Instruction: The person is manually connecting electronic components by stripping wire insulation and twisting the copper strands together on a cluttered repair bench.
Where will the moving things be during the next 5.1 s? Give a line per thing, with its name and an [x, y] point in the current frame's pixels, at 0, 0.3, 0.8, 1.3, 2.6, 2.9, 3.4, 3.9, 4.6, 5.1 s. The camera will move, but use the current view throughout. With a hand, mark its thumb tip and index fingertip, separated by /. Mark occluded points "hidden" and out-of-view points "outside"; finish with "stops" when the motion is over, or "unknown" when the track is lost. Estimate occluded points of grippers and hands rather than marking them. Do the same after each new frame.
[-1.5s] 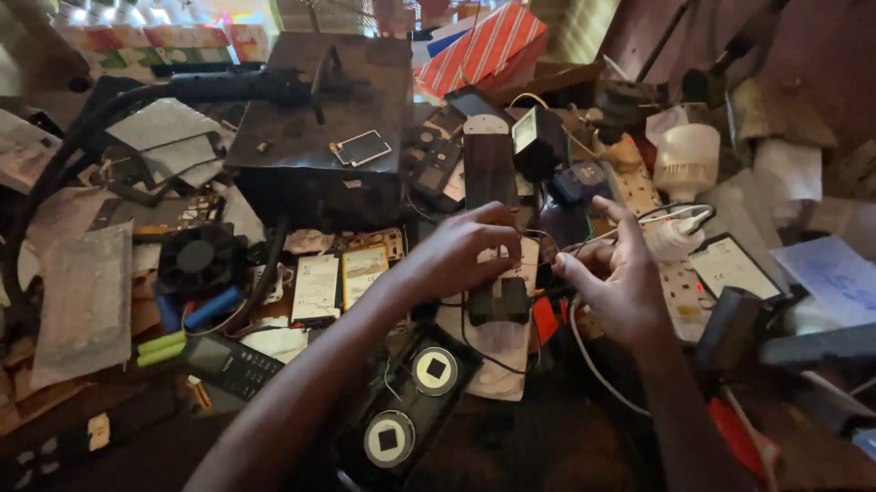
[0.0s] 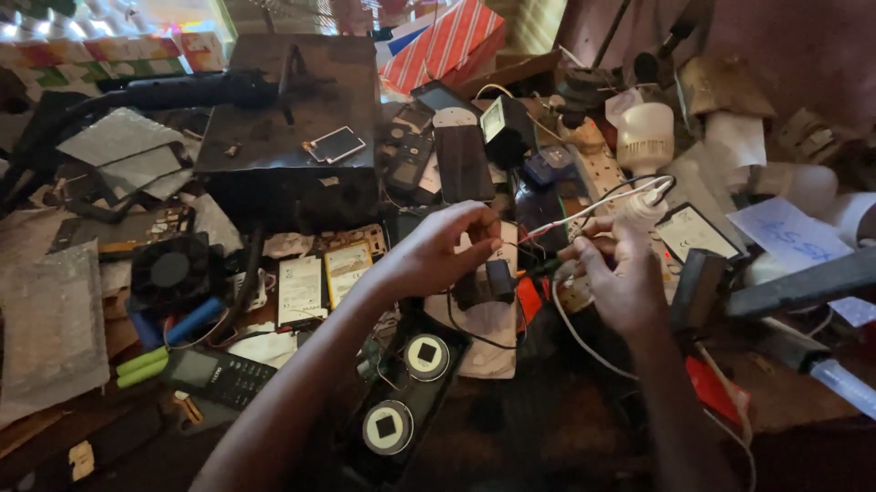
white and black power leads with red tip: [582, 215] [561, 234] [556, 239] [566, 250] [594, 227] [582, 247] stops
left hand: [495, 249]/[494, 241] [506, 269]/[504, 263] [505, 260]/[500, 252] [527, 269]/[525, 269] [534, 304]/[532, 293] [535, 283]/[532, 275] [536, 288]/[537, 282] [531, 294]/[530, 286] stops
right hand: [574, 241]/[576, 235] [560, 221]/[566, 211] [555, 224]/[550, 209] [559, 251]/[558, 244] [543, 241]/[536, 242] [547, 261]/[543, 275] [572, 274]/[566, 266] [592, 267]/[584, 243] [564, 267]/[569, 265] [560, 267]/[556, 254]

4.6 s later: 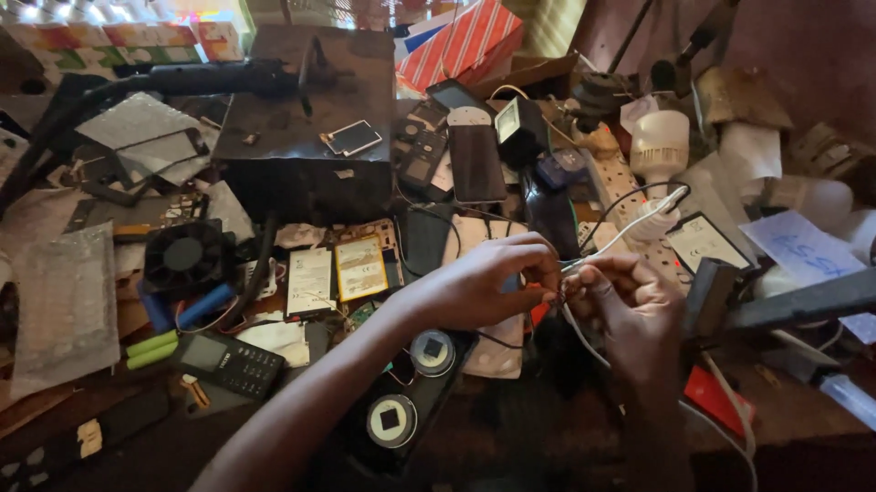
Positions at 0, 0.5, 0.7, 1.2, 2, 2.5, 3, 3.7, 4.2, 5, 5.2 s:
small black motor with white fan blade: [512, 284] [514, 287] [512, 284] [512, 288] [500, 290] [512, 295] [502, 287] [498, 283] [491, 285] [512, 297] [515, 282]
white and black power leads with red tip: [598, 253] [605, 249] [599, 249] [593, 254] [581, 233] [595, 226] [590, 225] [582, 222] [563, 214] [574, 247] [568, 233]
left hand: [554, 294]/[553, 288] [554, 296]/[552, 292] [551, 292]/[551, 286] [549, 297]/[550, 291] [530, 245]/[526, 248] [530, 251]/[526, 255] [526, 241]/[524, 237] [523, 232]/[513, 235] [507, 216]/[496, 222] [530, 254]/[528, 250] [517, 233]/[518, 234]
right hand: [582, 269]/[587, 268] [579, 269]/[575, 256] [576, 271]/[571, 263] [589, 264]/[571, 266] [598, 243]/[585, 241] [564, 277]/[557, 276] [610, 275]/[598, 273] [603, 263]/[591, 259] [611, 174]/[593, 182] [600, 205]/[584, 210] [604, 203]/[587, 207]

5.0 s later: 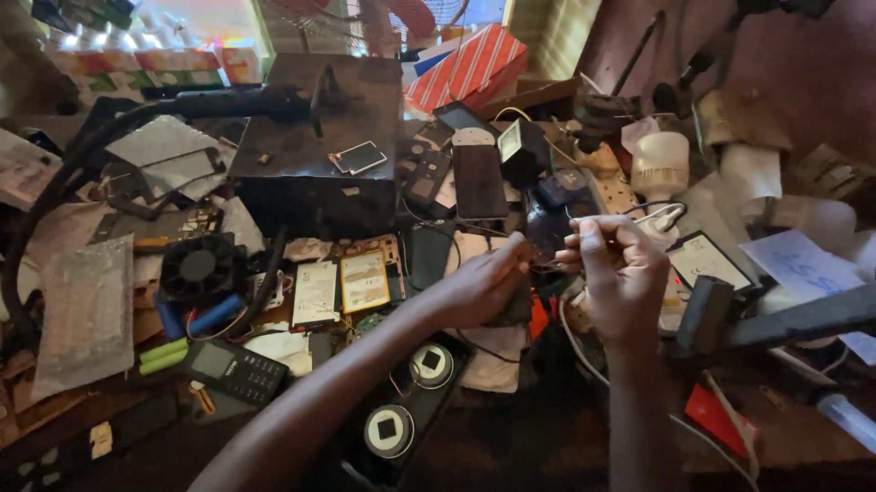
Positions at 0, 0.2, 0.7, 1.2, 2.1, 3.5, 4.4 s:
small black motor with white fan blade: [509, 309] [512, 294] [489, 271] [509, 286] stops
white and black power leads with red tip: [568, 261] [562, 247] [536, 223] [547, 239] [538, 245] [532, 248] [531, 248]
left hand: [526, 267]/[524, 264] [515, 248]/[516, 249] [491, 223]/[487, 233] [508, 241]/[509, 248] [509, 242]/[508, 252] [504, 245]/[510, 250] [502, 244]/[509, 251]
right hand: [592, 221]/[578, 225] [595, 219]/[579, 223] [567, 186]/[550, 193] [573, 187]/[555, 196] [550, 191]/[534, 199] [544, 193]/[526, 205] [539, 199]/[525, 211]

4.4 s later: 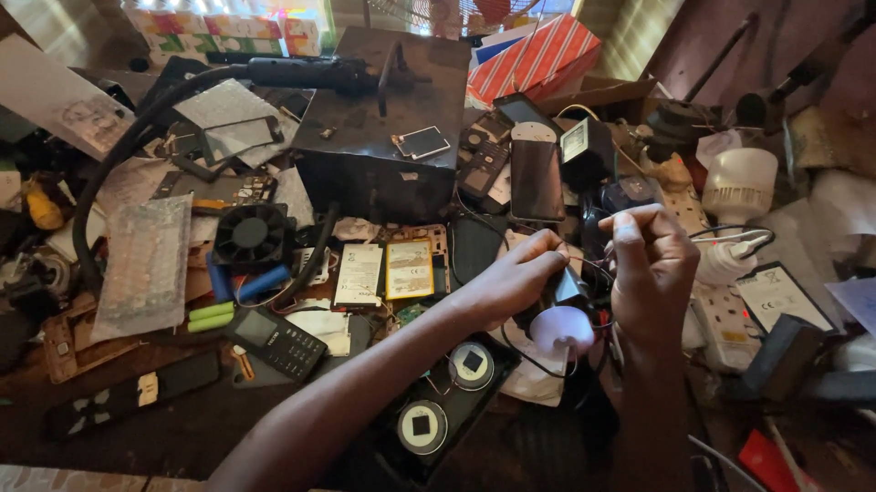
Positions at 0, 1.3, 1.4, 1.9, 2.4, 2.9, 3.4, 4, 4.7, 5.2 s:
small black motor with white fan blade: [565, 307] [565, 308] [564, 308] [566, 309] [566, 310] [578, 315] [632, 370] hidden hidden [592, 315]
white and black power leads with red tip: [600, 265] [599, 266] [599, 265] [601, 266] [599, 268] [610, 267] [656, 277] [681, 295] [684, 305] [642, 249]
left hand: [565, 255]/[571, 263] [565, 258]/[569, 265] [564, 258]/[570, 265] [566, 259]/[571, 267] [565, 260]/[570, 268] [573, 271]/[565, 278] [622, 291]/[615, 302] [666, 340]/[655, 333] [663, 320]/[653, 334] [589, 252]/[578, 266]
right hand: [620, 215]/[602, 225] [623, 216]/[602, 225] [623, 217]/[601, 225] [622, 218]/[602, 227] [624, 217]/[601, 225] [636, 218]/[617, 228] [686, 226]/[663, 231] [727, 243]/[707, 248] [740, 255]/[721, 264] [678, 223]/[654, 236]

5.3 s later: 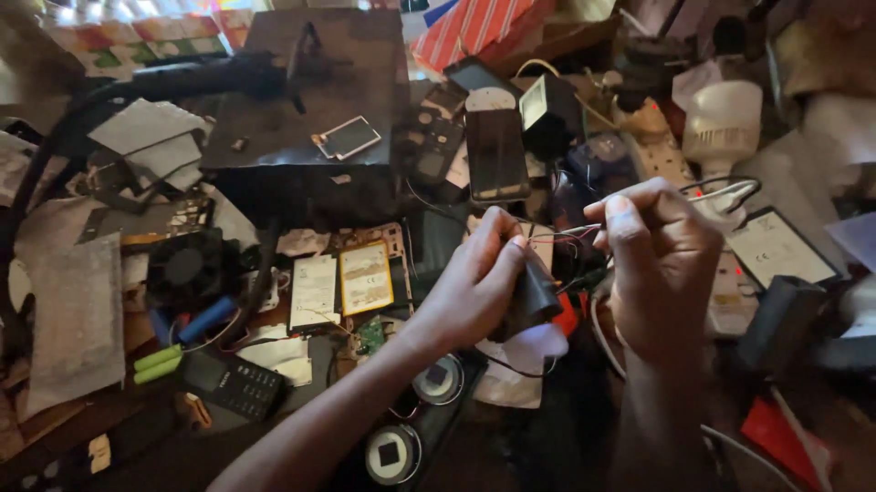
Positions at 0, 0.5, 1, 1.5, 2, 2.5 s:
small black motor with white fan blade: [535, 306] [493, 279] [423, 257] [398, 242] [335, 224] [313, 223]
white and black power leads with red tip: [586, 230] [579, 227] [596, 240] [657, 212] [579, 230] [611, 237]
left hand: [521, 241]/[514, 253] [488, 210]/[495, 215] [441, 187]/[456, 202] [417, 174]/[432, 186] [335, 144]/[361, 164] [302, 134]/[329, 151]
right hand: [620, 200]/[596, 219] [604, 189]/[585, 182] [644, 179]/[623, 185] [729, 193]/[701, 198] [583, 172]/[578, 166] [584, 153]/[577, 145]

